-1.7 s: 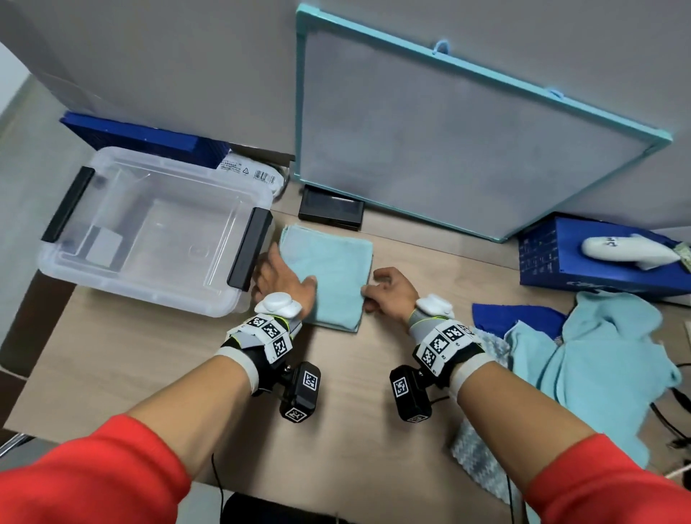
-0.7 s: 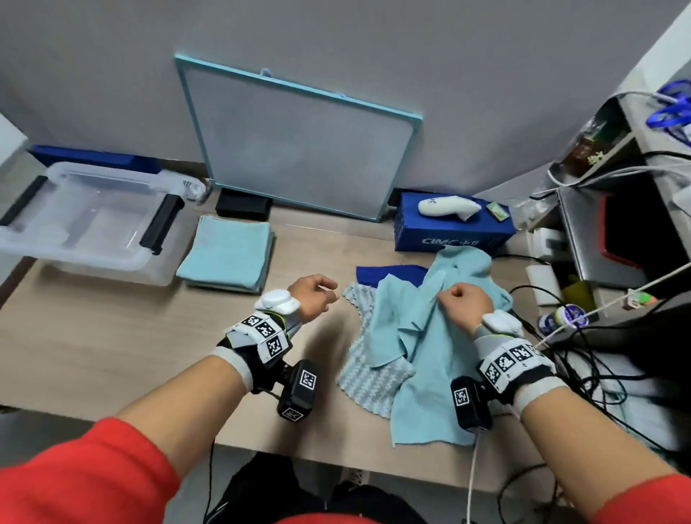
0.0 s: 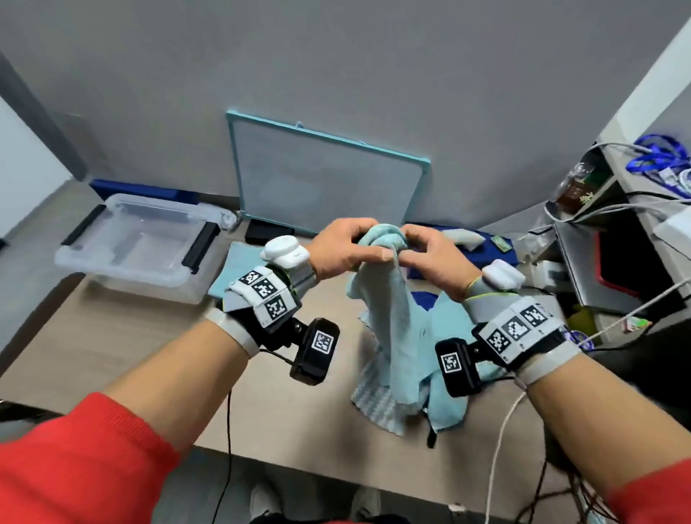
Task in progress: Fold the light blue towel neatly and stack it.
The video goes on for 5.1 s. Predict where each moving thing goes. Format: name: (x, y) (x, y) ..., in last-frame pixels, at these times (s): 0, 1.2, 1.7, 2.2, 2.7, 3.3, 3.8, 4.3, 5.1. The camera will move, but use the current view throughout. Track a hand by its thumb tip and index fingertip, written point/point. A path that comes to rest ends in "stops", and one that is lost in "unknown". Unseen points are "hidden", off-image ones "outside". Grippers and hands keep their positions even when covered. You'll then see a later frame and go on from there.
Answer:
light blue towel: (391, 313) (230, 362) (266, 361) (262, 372) (266, 387) (263, 377) (272, 376) (303, 378) (298, 373)
left hand: (393, 253)/(385, 249) (143, 326)/(163, 322) (211, 313)/(206, 306) (193, 363)/(200, 366) (186, 388)/(187, 394) (208, 353)/(203, 357) (241, 346)/(251, 348) (269, 357)/(265, 357) (286, 350)/(274, 349)
right hand: (394, 258)/(391, 251) (284, 299)/(293, 312) (323, 296)/(321, 294) (315, 381)/(319, 377) (307, 419)/(316, 427) (314, 362)/(313, 360) (251, 348)/(251, 360) (327, 372)/(334, 379) (318, 366)/(329, 362)

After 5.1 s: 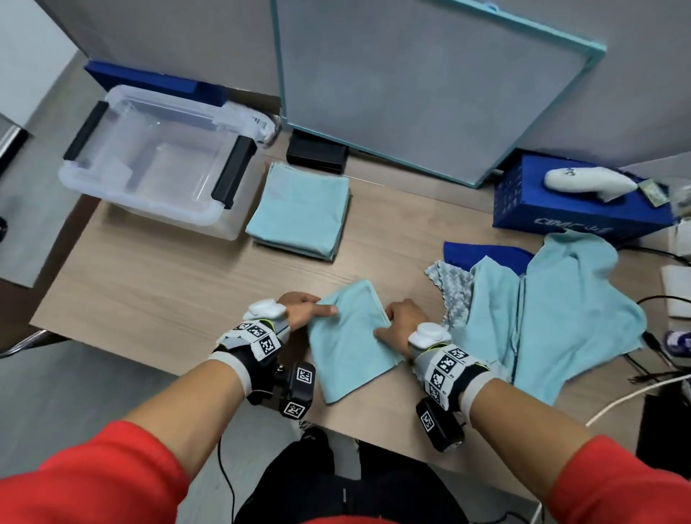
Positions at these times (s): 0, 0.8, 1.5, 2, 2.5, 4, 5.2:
light blue towel: (352, 338) (317, 214) (306, 204) (309, 205) (319, 197) stops
light blue towel: (491, 313) (491, 313) (491, 313) (491, 313) (491, 313) (464, 186) (309, 258)
left hand: (339, 313)/(323, 306) (293, 209)/(300, 197) (264, 195)/(267, 185) (299, 221)/(280, 178) (333, 222)/(305, 189) (571, 163)/(593, 77) (172, 238)/(170, 256)
right hand: (375, 332)/(387, 325) (358, 204)/(358, 198) (331, 218)/(352, 195) (324, 227)/(350, 225) (429, 234)/(430, 230) (502, 240)/(541, 171) (403, 277)/(399, 274)

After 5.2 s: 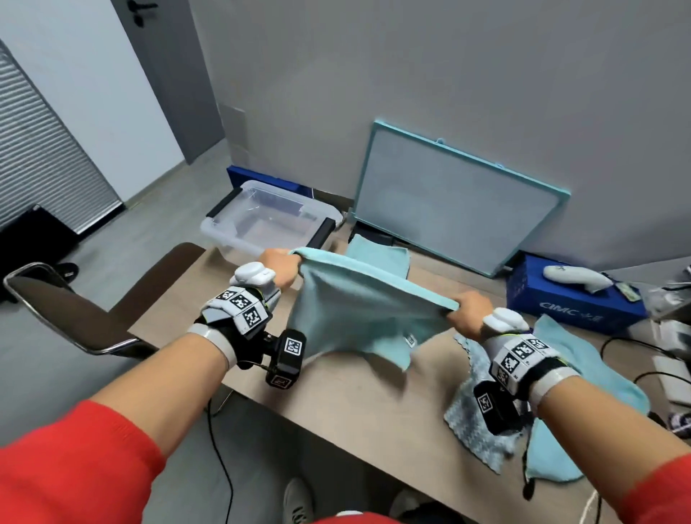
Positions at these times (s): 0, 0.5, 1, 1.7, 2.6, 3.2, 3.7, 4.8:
light blue towel: (362, 308) (368, 287) (357, 354) (374, 359) (368, 374) (373, 373) (407, 374) (408, 388)
left hand: (299, 260)/(300, 268) (292, 248)/(284, 244) (283, 268)/(284, 278) (315, 302)/(316, 307) (313, 363)/(294, 360) (325, 355)/(326, 348) (399, 375)/(399, 375) (394, 348)/(383, 345)
right hand: (446, 314)/(442, 314) (444, 281)/(438, 275) (428, 308)/(417, 306) (453, 329)/(449, 323) (427, 392)/(423, 398) (412, 386)/(411, 396) (415, 350)/(416, 366) (436, 378)/(442, 389)

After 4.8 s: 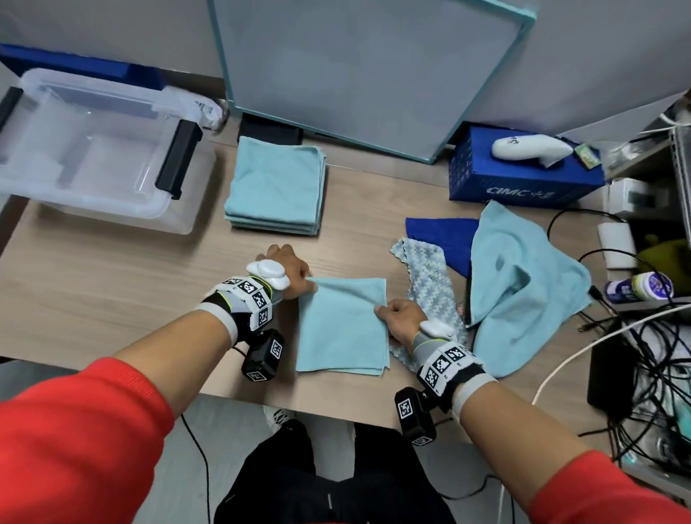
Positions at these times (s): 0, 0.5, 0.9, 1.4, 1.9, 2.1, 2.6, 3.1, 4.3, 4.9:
light blue towel: (343, 325) (350, 321) (344, 286) (276, 198) (275, 169) stops
light blue towel: (520, 286) (520, 286) (520, 286) (520, 286) (520, 286) (520, 286) (520, 286) (500, 295) (264, 299) (263, 275)
left hand: (319, 287)/(306, 285) (338, 312)/(333, 303) (327, 280)/(336, 265) (255, 173)/(263, 181) (250, 174)/(246, 159) (240, 179)/(234, 157) (308, 204)/(292, 182) (398, 248)/(397, 242) (226, 228)/(245, 225) (97, 228)/(97, 226)
right hand: (374, 306)/(381, 317) (381, 314)/(387, 314) (388, 291)/(383, 291) (318, 192)/(309, 193) (310, 195)/(317, 186) (309, 193)/(318, 188) (413, 218)/(421, 208) (522, 248)/(517, 245) (295, 275)/(295, 262) (370, 211)/(372, 220)

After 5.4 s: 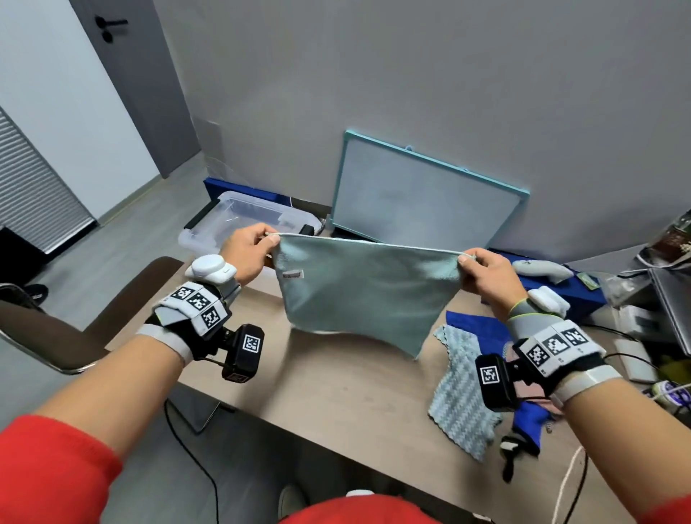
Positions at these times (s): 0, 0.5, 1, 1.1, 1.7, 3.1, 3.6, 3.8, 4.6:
light blue towel: (365, 292) (364, 347) (360, 350) (361, 351) (355, 361) (355, 375) (355, 378) (356, 383) (383, 373)
left hand: (277, 236)/(282, 244) (274, 278)/(277, 282) (296, 283)/(300, 281) (294, 297)/(297, 294) (284, 366)/(290, 369) (280, 398)/(277, 397) (304, 349)/(285, 330) (299, 364)/(293, 353) (351, 333)/(357, 345)
right hand: (460, 257)/(458, 266) (454, 290)/(452, 299) (440, 301)/(437, 304) (436, 314)/(435, 319) (428, 397)/(424, 391) (429, 410)/(439, 416) (398, 364)/(398, 361) (395, 367)/(395, 362) (358, 340)/(356, 350)

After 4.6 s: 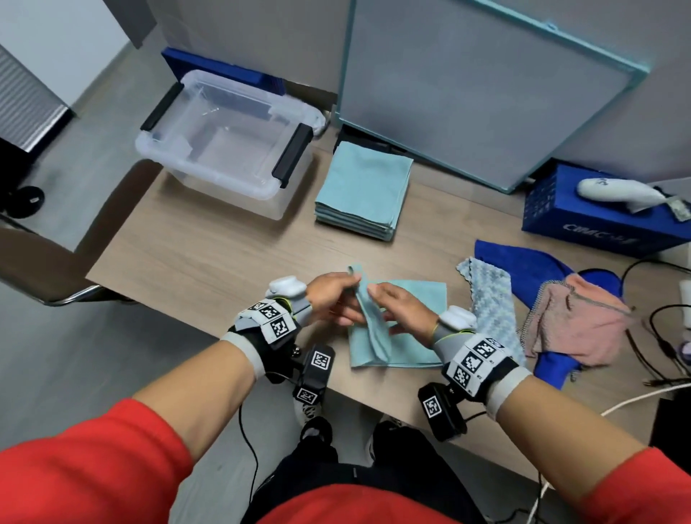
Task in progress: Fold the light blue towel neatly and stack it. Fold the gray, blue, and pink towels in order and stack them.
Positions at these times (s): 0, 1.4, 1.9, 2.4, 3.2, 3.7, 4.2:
light blue towel: (394, 323) (406, 321) (411, 324) (420, 266) (366, 173) stops
gray patterned towel: (492, 303) (492, 303) (492, 303) (492, 303) (492, 303) (492, 303) (493, 319)
left hand: (357, 276)/(364, 289) (373, 289)/(363, 288) (403, 307)/(385, 308) (406, 245)/(417, 240) (355, 169)/(347, 161) (367, 181)/(347, 138) (404, 208)/(405, 197)
right hand: (365, 287)/(362, 296) (429, 310)/(433, 322) (430, 309)/(445, 319) (454, 251)/(438, 267) (391, 190)/(390, 186) (404, 211)/(405, 209) (491, 300)/(498, 303)

